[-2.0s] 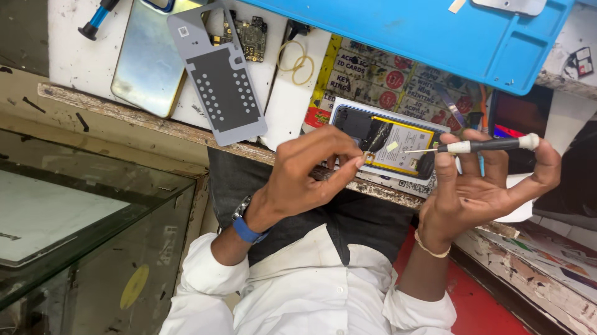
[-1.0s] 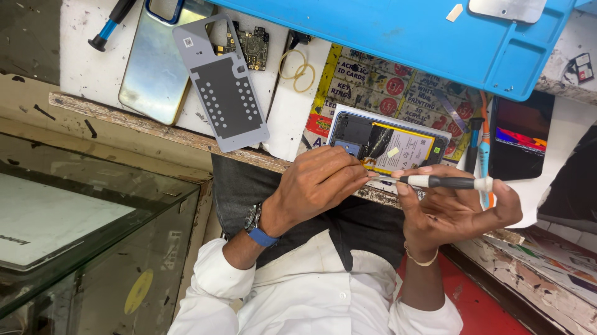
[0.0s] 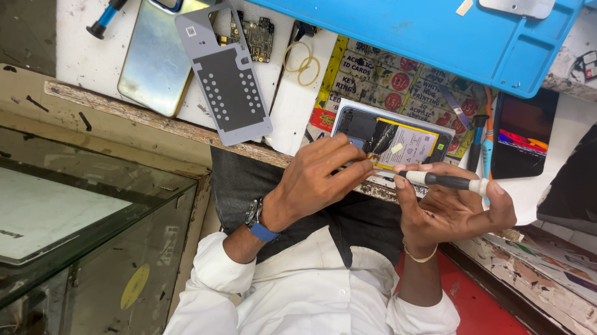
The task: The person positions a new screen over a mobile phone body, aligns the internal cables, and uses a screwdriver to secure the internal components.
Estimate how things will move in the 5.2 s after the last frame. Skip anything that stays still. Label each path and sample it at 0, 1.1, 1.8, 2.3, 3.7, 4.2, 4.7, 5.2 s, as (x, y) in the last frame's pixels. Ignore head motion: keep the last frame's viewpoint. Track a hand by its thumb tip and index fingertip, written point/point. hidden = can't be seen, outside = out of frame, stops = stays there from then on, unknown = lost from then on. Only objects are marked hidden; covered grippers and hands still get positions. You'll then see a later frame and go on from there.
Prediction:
black and white precision screwdriver: (435, 179) (414, 175) (399, 171) (397, 162) (397, 160) (393, 169) (493, 161) (494, 161)
left hand: (373, 176)/(368, 165) (346, 166)/(363, 156) (343, 166)/(362, 156) (336, 135)/(356, 126) (339, 133)/(353, 123) (349, 136)/(363, 114) (526, 30)/outside (542, 16)/outside
right hand: (405, 173)/(485, 187) (389, 170)/(454, 180) (382, 174)/(431, 178) (381, 168)/(430, 170) (378, 163)/(427, 158) (375, 163)/(423, 169) (457, 159)/(547, 167) (460, 161)/(544, 166)

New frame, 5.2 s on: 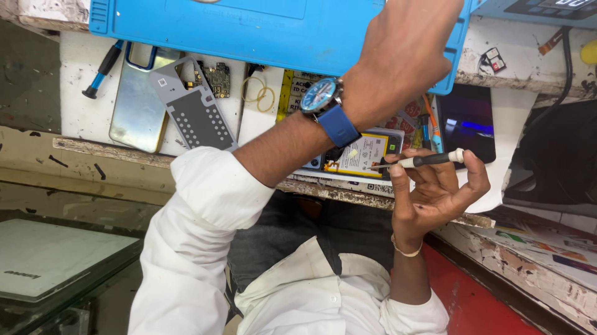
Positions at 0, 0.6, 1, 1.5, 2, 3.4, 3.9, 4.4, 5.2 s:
black and white precision screwdriver: (423, 161) (420, 160) (419, 161) (418, 161) (417, 162) (419, 141) (394, 147) (384, 150) (360, 137)
left hand: (432, 39)/(446, 12) (448, 32)/(467, 7) (423, 32)/(434, 12) (457, 40)/(480, 11) (458, 59)/(457, 66) (298, 136)/(294, 133) (326, 157)/(318, 149) (326, 157)/(319, 148) (311, 155)/(317, 140)
right hand: (397, 165)/(461, 160) (396, 163)/(459, 158) (397, 164)/(458, 157) (394, 165)/(455, 158) (393, 168)/(459, 162) (385, 149)/(483, 140) (374, 150)/(434, 158) (362, 148)/(421, 157) (345, 140)/(383, 138)

